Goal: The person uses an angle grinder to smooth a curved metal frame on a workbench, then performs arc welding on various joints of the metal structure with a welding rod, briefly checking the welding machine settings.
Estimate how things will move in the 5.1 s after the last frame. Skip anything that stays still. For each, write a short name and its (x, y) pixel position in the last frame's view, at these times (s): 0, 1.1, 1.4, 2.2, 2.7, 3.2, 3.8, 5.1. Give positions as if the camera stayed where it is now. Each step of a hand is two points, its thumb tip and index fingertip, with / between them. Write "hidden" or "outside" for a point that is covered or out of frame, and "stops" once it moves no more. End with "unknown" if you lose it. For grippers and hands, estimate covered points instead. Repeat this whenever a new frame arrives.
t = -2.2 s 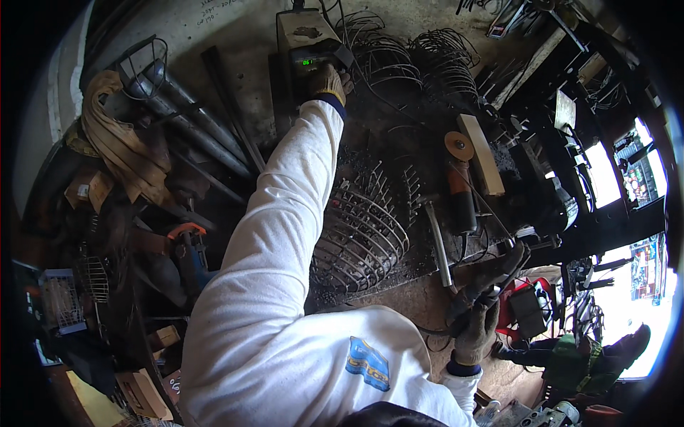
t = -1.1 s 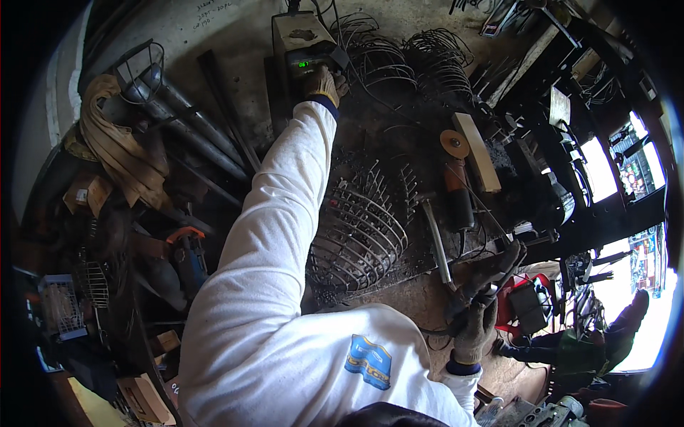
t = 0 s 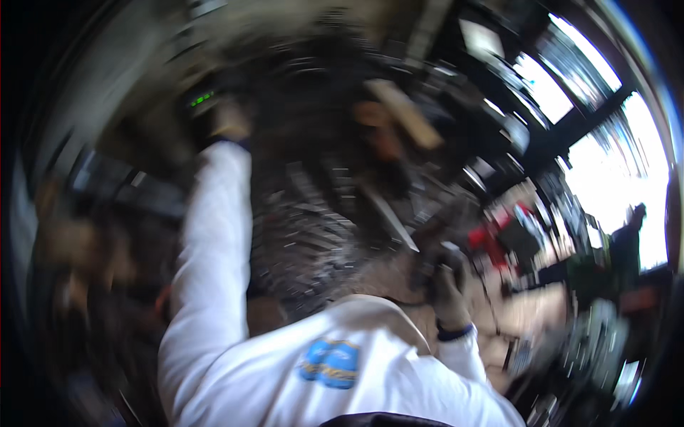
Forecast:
electrode holder with welding rod: (440, 233) (442, 236) (437, 237) (448, 256) (471, 266) (516, 260) (460, 247) (451, 249)
left hand: (224, 98)/(232, 95) (251, 194)/(243, 186) (260, 205)/(251, 196) (260, 208)/(249, 197) (442, 313)/(449, 295) (500, 295)/(505, 273) (458, 266)/(458, 257) (459, 267)/(444, 256)
right hand: (438, 268)/(433, 251) (440, 272)/(439, 256) (436, 275)/(435, 260) (445, 293)/(445, 270) (491, 302)/(489, 271) (522, 287)/(520, 267) (503, 297)/(499, 301) (592, 224)/(591, 220)

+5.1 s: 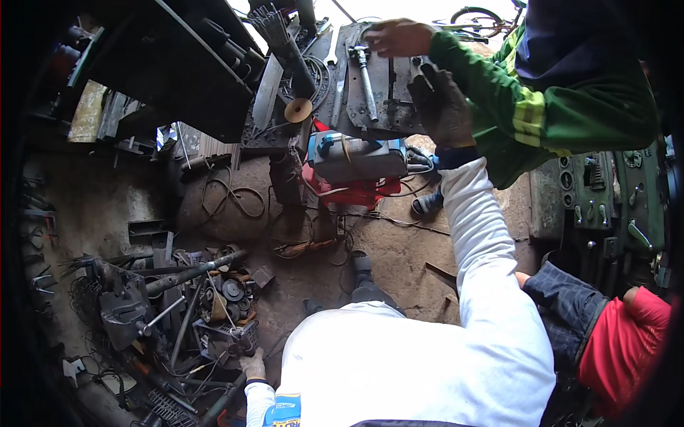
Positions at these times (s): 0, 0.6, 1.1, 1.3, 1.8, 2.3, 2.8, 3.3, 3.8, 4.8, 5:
electrode holder with welding rod: (245, 336) (241, 340) (235, 340) (240, 344) (238, 340) (242, 348) (243, 348) (245, 352) (247, 354) (250, 361) (247, 378)
left hand: (260, 350)/(245, 348) (260, 349)/(244, 348) (255, 347)/(238, 348) (257, 349)/(241, 349) (259, 350)/(248, 349) (264, 351)/(246, 353) (263, 353)/(248, 354) (265, 356)/(252, 356) (267, 359)/(254, 359) (264, 373)/(249, 366) (263, 390)/(252, 382)
right hand: (448, 75)/(437, 68) (456, 90)/(451, 82) (409, 39)/(395, 30) (420, 39)/(413, 34) (414, 39)/(413, 33) (423, 55)/(399, 38) (415, 31)/(406, 17) (368, 205)/(362, 190) (367, 228)/(362, 216) (294, 346)/(285, 333) (273, 393)/(264, 380)

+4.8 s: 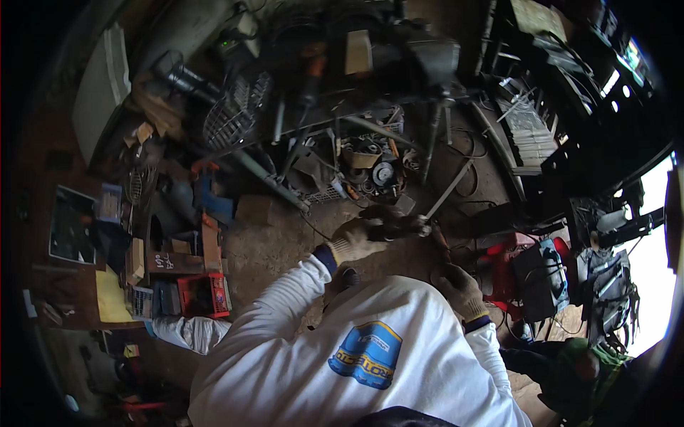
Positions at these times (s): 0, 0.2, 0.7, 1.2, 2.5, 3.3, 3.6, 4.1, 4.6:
electrode holder with welding rod: (395, 226) (390, 230) (305, 197) (320, 140) (303, 169) (302, 201) (301, 206) (297, 204) (293, 201)
curved metal wire cage frame: (233, 115) (233, 115) (233, 115) (233, 115) (221, 132) stops
left hand: (383, 245)/(383, 224) (374, 251)/(378, 234) (296, 204)/(302, 197) (291, 189)/(292, 169) (218, 114)/(212, 105) (212, 126)/(195, 125) stops
right hand: (442, 280)/(446, 266) (384, 268)/(390, 252) (290, 219)/(295, 204) (301, 155)/(306, 140) (287, 175)/(321, 165) (285, 202)/(310, 197) (282, 209)/(312, 200) (279, 207)/(308, 197) (279, 204)/(305, 194)

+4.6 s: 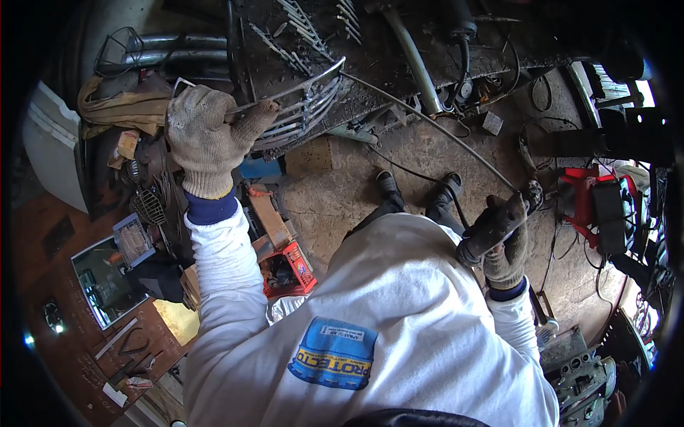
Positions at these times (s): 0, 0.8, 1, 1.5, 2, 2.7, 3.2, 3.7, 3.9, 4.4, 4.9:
electrode holder with welding rod: (496, 226) (494, 227) (490, 230) (523, 152) outside outside outside outside outside (509, 211) (490, 202)
curved metal wire cage frame: (283, 107) (284, 104) (284, 102) (280, 106) (280, 108) (276, 102) (277, 104) (276, 101) (280, 94) (292, 81) (291, 83)
left hand: (283, 108)/(231, 117) (282, 99)/(234, 111) (283, 98)/(236, 109) (284, 97)/(239, 105) (294, 96)/(244, 106) (295, 82)/(241, 96) (295, 88)/(243, 100) (294, 82)/(239, 97) (293, 72)/(240, 83) (287, 46)/(243, 55) (285, 55)/(239, 59)
right hand: (492, 246)/(494, 200) (489, 250)/(501, 193) (485, 250)/(497, 198) (526, 168)/(526, 144) outside outside outside outside (484, 12)/(487, 5) (489, 229)/(508, 180) (470, 217)/(490, 174)

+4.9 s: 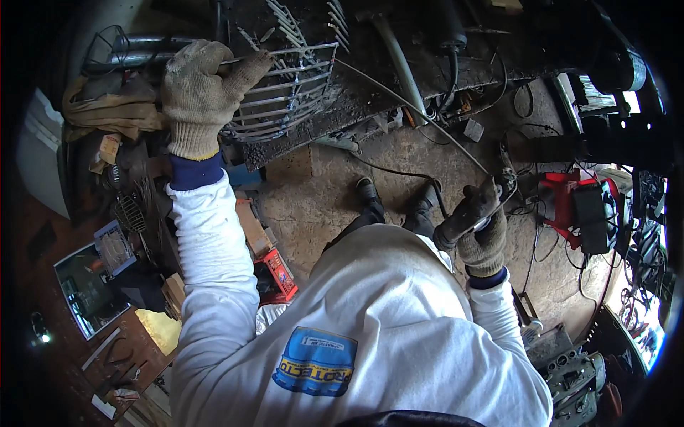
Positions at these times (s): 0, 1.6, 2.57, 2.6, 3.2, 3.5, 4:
left hand: (275, 62)/(227, 65) (263, 62)/(242, 48) (267, 59)/(228, 65) stops
right hand: (455, 226)/(474, 184) (455, 228)/(464, 193) (454, 226)/(465, 192) (453, 225)/(465, 192) (453, 227)/(465, 189) stops

